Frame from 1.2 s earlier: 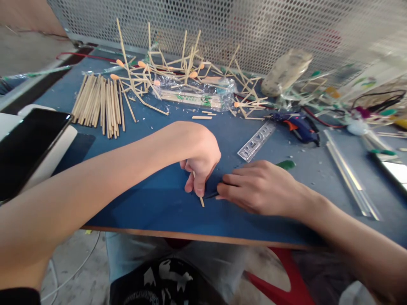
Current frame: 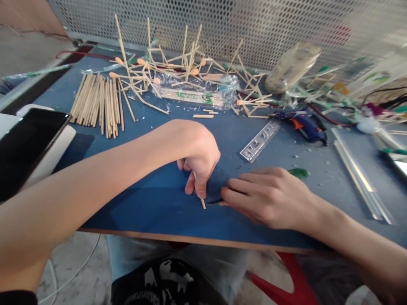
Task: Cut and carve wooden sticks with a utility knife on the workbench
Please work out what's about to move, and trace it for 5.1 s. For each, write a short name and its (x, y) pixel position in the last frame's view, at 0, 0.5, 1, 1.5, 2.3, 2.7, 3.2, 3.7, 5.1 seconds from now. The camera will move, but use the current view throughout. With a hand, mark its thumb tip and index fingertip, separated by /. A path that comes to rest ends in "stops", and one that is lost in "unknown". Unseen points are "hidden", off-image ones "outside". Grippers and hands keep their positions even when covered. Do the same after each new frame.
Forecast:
green utility knife: (289, 175) (286, 182) (290, 183) (280, 182) (278, 180) (281, 178) (274, 178) (266, 178) (266, 178)
short wooden stick: (202, 202) (203, 203) (203, 203) (201, 203) (203, 203) (203, 203) (203, 202) (234, 156) (199, 160)
left hand: (207, 198)/(193, 193) (206, 199)/(193, 194) (207, 199)/(194, 194) (205, 199)/(194, 195) (206, 199)/(194, 195) (207, 199)/(195, 195) (207, 199)/(196, 195) (239, 162)/(236, 164) (187, 165)/(192, 156)
right hand: (223, 201)/(231, 198) (220, 201)/(221, 197) (220, 202)/(220, 197) (221, 197)/(219, 195) (221, 199)/(220, 198) (220, 201)/(219, 199) (233, 173)/(237, 171) (239, 146)/(237, 135) (208, 166)/(209, 167)

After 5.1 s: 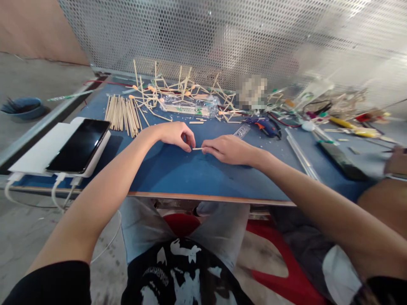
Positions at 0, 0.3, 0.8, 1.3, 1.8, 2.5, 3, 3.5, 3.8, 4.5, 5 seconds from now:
green utility knife: (240, 156) (240, 156) (240, 156) (240, 156) (240, 156) (240, 156) (240, 156) (240, 156) (239, 149) (242, 128) (243, 114)
short wooden stick: (198, 149) (202, 156) (200, 154) (199, 154) (197, 153) (196, 140) (207, 129) (200, 138) (201, 148) hidden hidden
left hand: (190, 152)/(193, 148) (189, 147)/(192, 147) (195, 153)/(193, 150) (193, 152)/(191, 149) (191, 150)/(190, 149) (189, 147)/(190, 147) (210, 132)/(205, 129) (201, 138)/(202, 140) (206, 161)/(202, 160) (212, 139)/(212, 131) (204, 139)/(205, 140)
right hand: (204, 151)/(204, 154) (206, 154)/(207, 160) (204, 155)/(207, 157) (201, 156)/(203, 154) (199, 155)/(202, 152) (200, 139)/(196, 144) (209, 135)/(203, 140) (228, 155)/(228, 146) (224, 149)/(225, 146) (233, 123)/(233, 116) (240, 115)/(231, 103)

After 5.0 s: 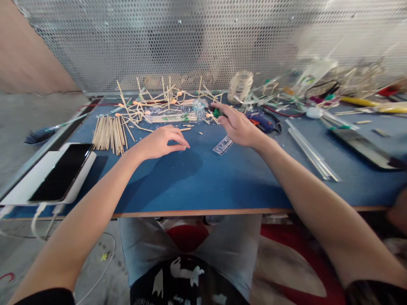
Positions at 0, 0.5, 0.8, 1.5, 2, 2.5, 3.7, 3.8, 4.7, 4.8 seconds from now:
green utility knife: (220, 117) (218, 146) (211, 154) (208, 157) (208, 158) (205, 159) (207, 161) (207, 160) (217, 148) (218, 141)
short wooden stick: hidden (180, 168) (180, 169) (180, 169) (180, 170) (180, 170) (182, 168) (182, 168) (181, 168) (183, 154)
left hand: (186, 148)/(189, 149) (182, 169)/(182, 167) (182, 168)/(181, 168) (181, 168)/(180, 168) (181, 168)/(180, 168) (181, 168)/(180, 169) (183, 165)/(183, 167) (183, 165)/(183, 166) (182, 168)/(180, 168) (183, 156)/(182, 157)
right hand: (220, 118)/(210, 106) (213, 152)/(205, 151) (204, 164)/(199, 160) (202, 165)/(197, 163) (202, 166)/(197, 163) (202, 164)/(196, 162) (207, 163)/(200, 160) (207, 163)/(200, 160) (213, 151)/(208, 147) (216, 143)/(211, 138)

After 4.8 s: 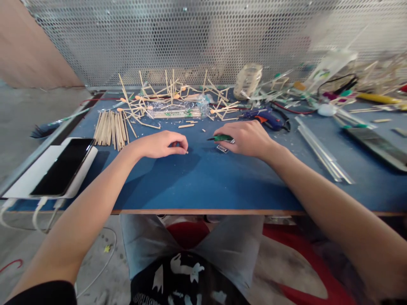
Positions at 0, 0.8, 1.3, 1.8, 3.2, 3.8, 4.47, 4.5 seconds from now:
green utility knife: (223, 138) (234, 139) (241, 140) stops
short wooden stick: (186, 152) (166, 116) (168, 118) (168, 120) (170, 118) stops
short wooden stick: (186, 126) (180, 114) (176, 105) (170, 120) (172, 118) (172, 116) stops
left hand: (185, 153)/(184, 154) (168, 112)/(168, 110) (169, 113)/(169, 113) (169, 119)/(167, 117) (177, 132)/(173, 96) (175, 128)/(171, 96) (177, 130)/(169, 89) (177, 129)/(169, 89)
right hand: (219, 141)/(215, 135) (188, 129)/(185, 130) (180, 111)/(176, 110) (168, 117)/(169, 119) (166, 111)/(171, 120) (168, 109)/(169, 118) stops

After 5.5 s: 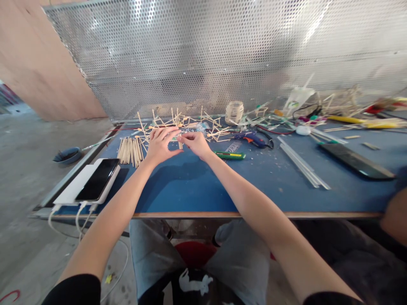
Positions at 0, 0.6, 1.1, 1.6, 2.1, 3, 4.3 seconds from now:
right hand: (177, 137)/(178, 141) (175, 141)/(179, 146) (176, 141)/(179, 145) (176, 140)/(180, 147) (175, 140)/(180, 146) (177, 139)/(179, 143) (185, 120)/(185, 121)

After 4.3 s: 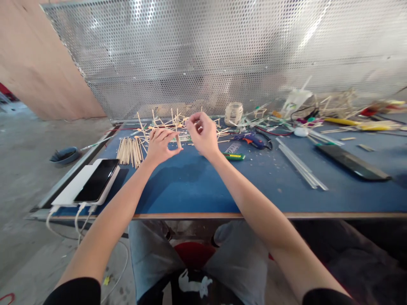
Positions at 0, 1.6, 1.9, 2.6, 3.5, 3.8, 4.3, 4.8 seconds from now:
short wooden stick: (177, 141) (177, 140) (177, 140) (177, 139) (181, 142) (182, 143) (186, 148) (187, 152)
short wooden stick: (179, 141) (178, 140) (178, 140) (178, 139) (183, 142) (184, 143) (187, 148) (189, 152)
left hand: (182, 149)/(180, 133) (182, 147)/(177, 132) (181, 146)/(177, 131) (182, 146)/(177, 131) (186, 149)/(183, 132) (186, 149)/(185, 134) (188, 155)/(190, 140) (190, 158)/(192, 143)

